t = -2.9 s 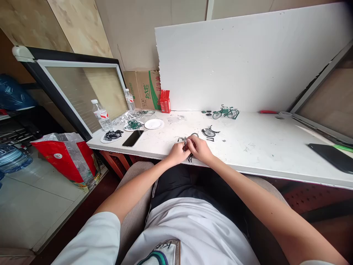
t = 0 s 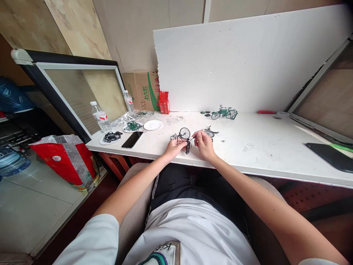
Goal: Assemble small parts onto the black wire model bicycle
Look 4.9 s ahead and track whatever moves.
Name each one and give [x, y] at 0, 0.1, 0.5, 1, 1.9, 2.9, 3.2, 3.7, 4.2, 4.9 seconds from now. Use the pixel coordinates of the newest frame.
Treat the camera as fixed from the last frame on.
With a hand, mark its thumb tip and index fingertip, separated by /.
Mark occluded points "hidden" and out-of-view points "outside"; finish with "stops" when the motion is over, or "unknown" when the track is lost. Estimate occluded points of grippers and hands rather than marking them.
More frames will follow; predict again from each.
right hand: [198, 132]/[193, 137] [198, 133]/[193, 138] [198, 133]/[193, 138] [196, 135]/[192, 140] [195, 136]/[191, 139] [195, 135]/[191, 140] [194, 136]/[189, 141] [193, 136]/[189, 131] [193, 136]/[189, 136] [193, 136]/[189, 133]

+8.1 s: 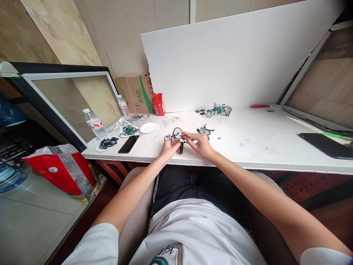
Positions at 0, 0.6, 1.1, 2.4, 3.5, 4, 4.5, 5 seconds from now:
black wire model bicycle: [175, 139] [177, 139] [175, 139] [176, 139] [175, 139] [175, 138] [175, 136] [168, 132]
left hand: [182, 142]/[180, 141] [182, 144]/[180, 142] [181, 143]/[179, 141] [181, 143]/[179, 141] [181, 143]/[179, 141] [182, 142]/[179, 140] [182, 141]/[179, 139] [174, 136]/[172, 135]
right hand: [186, 138]/[181, 133] [185, 139]/[183, 136] [185, 138]/[181, 136] [183, 139]/[185, 140] [183, 139]/[183, 138] [208, 120]/[205, 118] [203, 129]/[201, 127] [202, 131]/[199, 130]

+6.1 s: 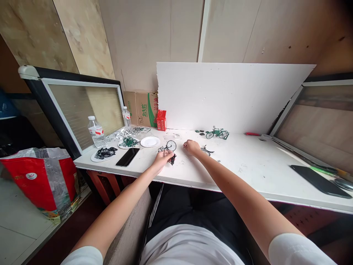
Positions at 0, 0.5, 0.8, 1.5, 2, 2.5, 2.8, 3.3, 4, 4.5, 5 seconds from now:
left hand: [175, 153]/[172, 153] [174, 153]/[172, 153] [174, 152]/[171, 152] [174, 152]/[172, 152] [177, 156]/[175, 152] [179, 160]/[178, 155] [179, 160]/[178, 155] [179, 164]/[178, 155] [180, 166]/[178, 157] [180, 165]/[178, 157] [179, 162]/[178, 155]
right hand: [186, 147]/[185, 148] [186, 149]/[184, 149] [187, 148]/[184, 148] [184, 147]/[183, 147] [185, 151]/[183, 152] [182, 160]/[181, 160] stops

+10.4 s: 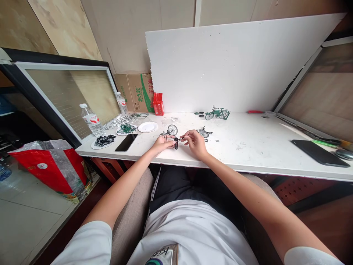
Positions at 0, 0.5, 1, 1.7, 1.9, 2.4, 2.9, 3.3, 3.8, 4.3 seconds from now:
right hand: [186, 136]/[186, 137] [185, 136]/[186, 137] [184, 136]/[186, 137] [185, 136]/[185, 137] [185, 136]/[185, 137] [185, 137]/[184, 138] [185, 140]/[182, 140] [184, 139]/[181, 140] [181, 140]/[183, 141] [180, 141]/[184, 143]

